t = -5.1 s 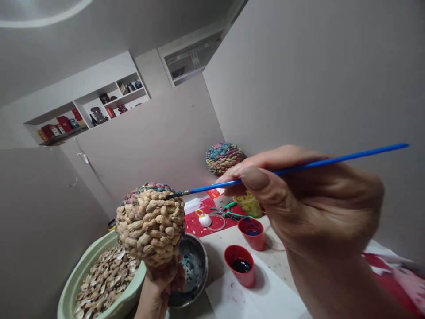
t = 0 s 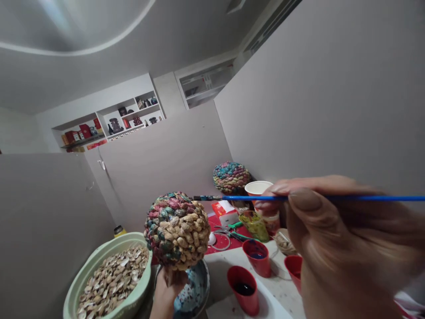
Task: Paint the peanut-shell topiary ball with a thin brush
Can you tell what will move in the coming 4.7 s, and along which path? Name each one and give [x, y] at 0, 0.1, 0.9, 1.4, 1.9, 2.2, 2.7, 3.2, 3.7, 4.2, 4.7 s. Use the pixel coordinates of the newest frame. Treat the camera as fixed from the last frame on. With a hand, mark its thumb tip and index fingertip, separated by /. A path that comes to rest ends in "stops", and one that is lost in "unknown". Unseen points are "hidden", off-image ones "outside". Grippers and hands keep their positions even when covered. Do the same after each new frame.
partly painted peanut-shell topiary ball: [177, 230] [177, 230] [179, 231] [170, 225] [173, 227] [179, 229] [176, 227] [179, 230] [184, 231] [182, 230] [181, 230]
thin blue paintbrush: [315, 198] [299, 203] [232, 199] [338, 247] [317, 256] [316, 261] [328, 256] [282, 237] [209, 207] [207, 208] [197, 208]
left hand: [187, 275]/[181, 271] [185, 274]/[180, 271] [188, 277]/[181, 271] [186, 272]/[181, 264] [189, 274]/[183, 266] [189, 275]/[182, 267] [190, 277]/[183, 268] [188, 275]/[183, 266] [188, 278]/[184, 266] [186, 278]/[183, 262] [186, 278]/[182, 271]
right hand: [278, 181]/[283, 192] [273, 188]/[278, 200] [214, 193]/[217, 194] [323, 240]/[321, 254] [305, 257]/[307, 251] [301, 262]/[302, 257] [313, 248]/[309, 238] unknown

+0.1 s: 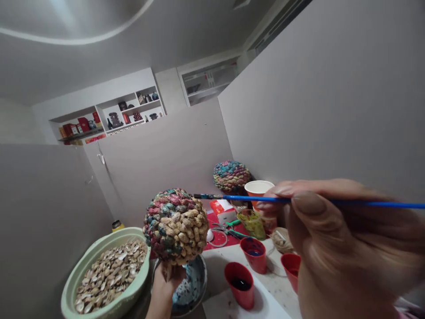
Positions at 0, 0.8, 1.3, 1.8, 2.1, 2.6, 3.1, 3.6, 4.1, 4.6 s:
partly painted peanut-shell topiary ball: [176, 227] [178, 227] [170, 221] [172, 223] [178, 226] [175, 224] [178, 226] [184, 228] [181, 227] [181, 226]
thin blue paintbrush: [315, 201] [248, 195] [344, 247] [314, 255] [313, 260] [325, 256] [284, 236] [216, 204] [212, 205] [201, 205]
left hand: [183, 270]/[177, 266] [186, 272]/[179, 266] [184, 267]/[179, 260] [187, 269]/[181, 262] [188, 271]/[180, 263] [189, 273]/[181, 264] [187, 270]/[181, 262] [186, 273]/[183, 262] [184, 273]/[181, 257] [185, 274]/[180, 266]
right hand: [287, 186]/[292, 198] [227, 189]/[231, 189] [329, 239]/[325, 253] [303, 256]/[305, 251] [298, 261]/[299, 256] [311, 247]/[307, 238] unknown

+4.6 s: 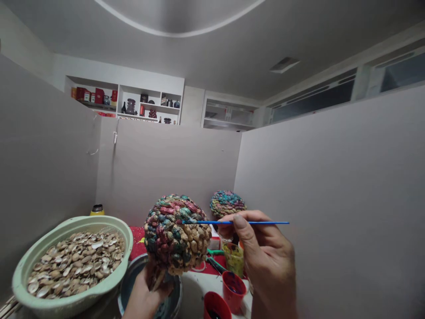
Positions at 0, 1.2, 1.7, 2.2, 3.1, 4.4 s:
partly painted peanut-shell topiary ball: [177, 233] [176, 231] [175, 231] [173, 230] [171, 230] [169, 228]
thin blue paintbrush: [236, 222] [243, 227] [236, 232] [243, 234] [231, 234] [240, 247]
right hand: [234, 217]/[228, 223] [238, 224]/[232, 225] [230, 232]/[222, 227] [233, 232]/[226, 227] [223, 235]/[216, 228] [224, 246]/[220, 235]

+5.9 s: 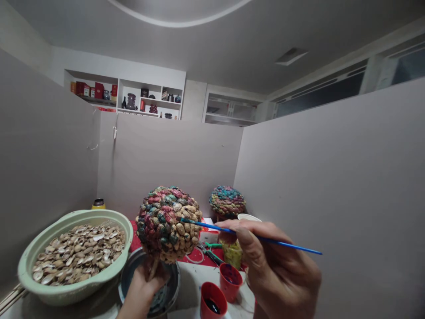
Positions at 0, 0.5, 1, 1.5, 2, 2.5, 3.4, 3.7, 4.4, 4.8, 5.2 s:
partly painted peanut-shell topiary ball: [169, 223] [170, 222] [171, 224] [174, 226] [173, 225] [171, 225] [170, 224] [173, 226] [176, 230] stops
thin blue paintbrush: [251, 237] [246, 237] [242, 234] [239, 236] [253, 239] [250, 241] [261, 228] [244, 220] [245, 218] [245, 218] [252, 216]
left hand: [167, 271]/[161, 270] [168, 270]/[164, 273] [169, 272]/[164, 273] [170, 275]/[163, 278] [170, 274]/[165, 279] [169, 272]/[164, 278] [165, 269]/[164, 262] [168, 271]/[167, 261] [170, 278]/[165, 274] [168, 275]/[158, 277] [168, 277]/[161, 275]
right hand: [234, 232]/[230, 230] [231, 233]/[228, 233] [227, 233]/[224, 230] [223, 232]/[220, 231] [232, 236]/[230, 233] [233, 238]/[230, 236] [250, 221]/[246, 221] [246, 214]/[238, 216] [248, 211]/[242, 212] [249, 212]/[244, 212] [255, 210]/[250, 211]

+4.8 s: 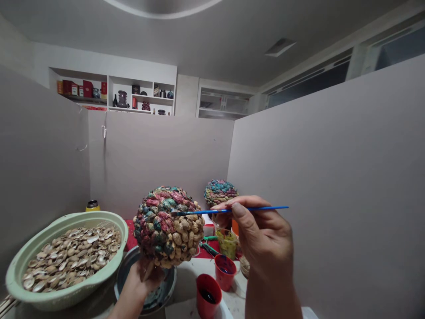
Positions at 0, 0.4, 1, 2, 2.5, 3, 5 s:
thin blue paintbrush: [230, 211] [236, 208] [235, 207] [233, 210] [233, 212] [231, 213] [257, 219]
left hand: [162, 271]/[153, 274] [163, 273]/[157, 272] [165, 275]/[166, 260] [165, 275]/[165, 269] [166, 276]/[164, 266] [166, 275]/[165, 266] [161, 269]/[156, 269]
right hand: [233, 204]/[228, 205] [239, 202]/[234, 204] [239, 201]/[236, 202] [236, 208]/[232, 205] [236, 208]/[232, 205] [235, 208]/[231, 206] [262, 215]/[257, 213]

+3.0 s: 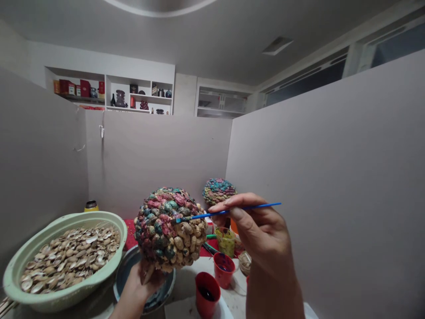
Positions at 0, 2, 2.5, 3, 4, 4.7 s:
partly painted peanut-shell topiary ball: [170, 229] [166, 223] [152, 213] [151, 212] [151, 211] [157, 217]
thin blue paintbrush: [228, 212] [254, 217] [318, 252] [274, 273] [280, 276] [301, 270]
left hand: [165, 275]/[164, 265] [160, 268]/[155, 269] [154, 262]/[155, 255] [161, 253]/[157, 245] [166, 257]/[162, 248] [163, 262]/[161, 260]
right hand: [233, 207]/[228, 205] [259, 213]/[254, 211] [306, 242]/[302, 250] [263, 265]/[261, 255] [269, 263]/[267, 254] [306, 248]/[298, 249]

